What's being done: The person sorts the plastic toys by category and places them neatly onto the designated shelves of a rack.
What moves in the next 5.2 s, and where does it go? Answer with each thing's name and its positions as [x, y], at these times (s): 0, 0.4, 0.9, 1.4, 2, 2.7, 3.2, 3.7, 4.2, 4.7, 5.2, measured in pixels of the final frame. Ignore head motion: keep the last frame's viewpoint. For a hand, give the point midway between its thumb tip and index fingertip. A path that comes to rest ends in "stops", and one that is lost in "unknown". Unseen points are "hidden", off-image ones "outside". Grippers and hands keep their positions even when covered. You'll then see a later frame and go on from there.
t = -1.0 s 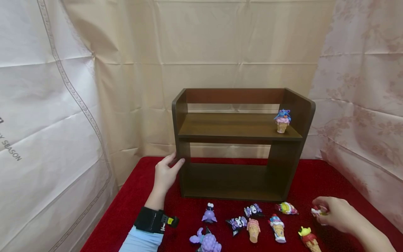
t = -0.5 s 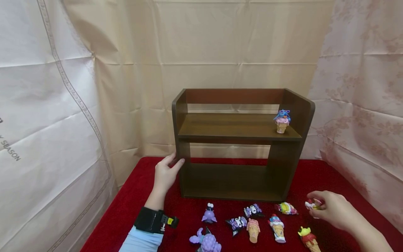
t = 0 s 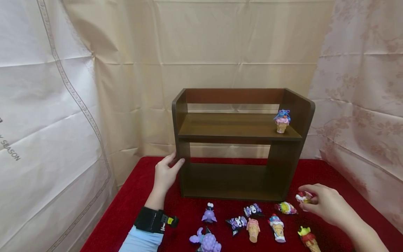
white and pink ice cream toy with yellow cone: [305, 199] [296, 191] [287, 180] [277, 168] [275, 158] [272, 144] [269, 131] [263, 126] [260, 125] stops
right hand: [300, 199] [293, 192] [284, 182] [275, 170] [272, 160] [270, 147] [267, 133] [260, 128] [257, 125] [254, 125] [258, 124]

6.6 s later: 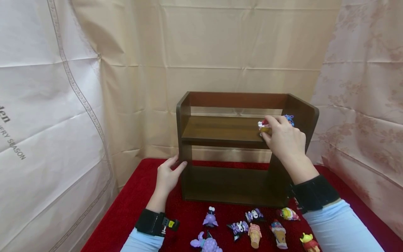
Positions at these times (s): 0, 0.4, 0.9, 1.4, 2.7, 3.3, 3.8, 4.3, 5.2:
right hand: [265, 125] [271, 124] [276, 125] [284, 135] [297, 182] [299, 192] [300, 198] [296, 206] [296, 226]

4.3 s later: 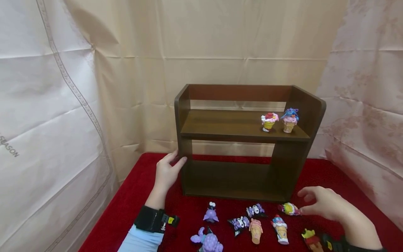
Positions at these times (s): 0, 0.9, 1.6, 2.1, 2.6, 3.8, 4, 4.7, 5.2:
green alien ice cream cone toy with red scoop: [312, 240] [312, 240] [311, 239] [311, 239] [311, 237] [301, 212] [299, 208] [287, 195] [282, 185]
right hand: [299, 203] [298, 222] [306, 234] [309, 241] [309, 238] [296, 209] [294, 206] [284, 194] [279, 184]

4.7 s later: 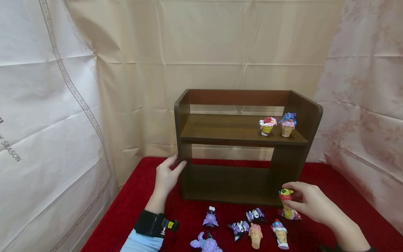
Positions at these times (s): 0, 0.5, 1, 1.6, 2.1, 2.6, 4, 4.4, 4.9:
green alien ice cream cone toy with red scoop: [286, 199] [281, 188] [273, 178] [268, 166] [266, 158] [264, 148] [252, 123] [249, 123] [248, 124]
right hand: [284, 197] [278, 187] [273, 177] [268, 164] [267, 156] [265, 145] [252, 120] [249, 119] [247, 121]

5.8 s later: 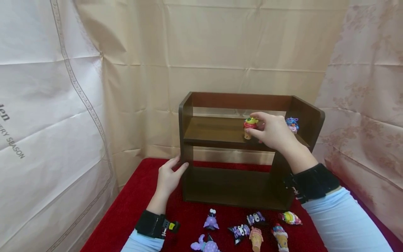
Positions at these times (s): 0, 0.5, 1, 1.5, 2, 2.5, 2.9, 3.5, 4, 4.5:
right hand: [249, 124] [255, 119] [255, 117] [252, 122] [249, 123] [246, 124] [249, 124] stops

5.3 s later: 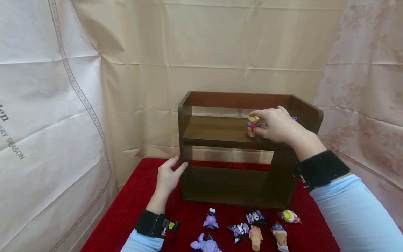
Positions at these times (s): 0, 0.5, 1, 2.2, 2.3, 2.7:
right hand: [252, 124] [252, 124] [252, 123] [273, 140] [275, 144] [283, 160]

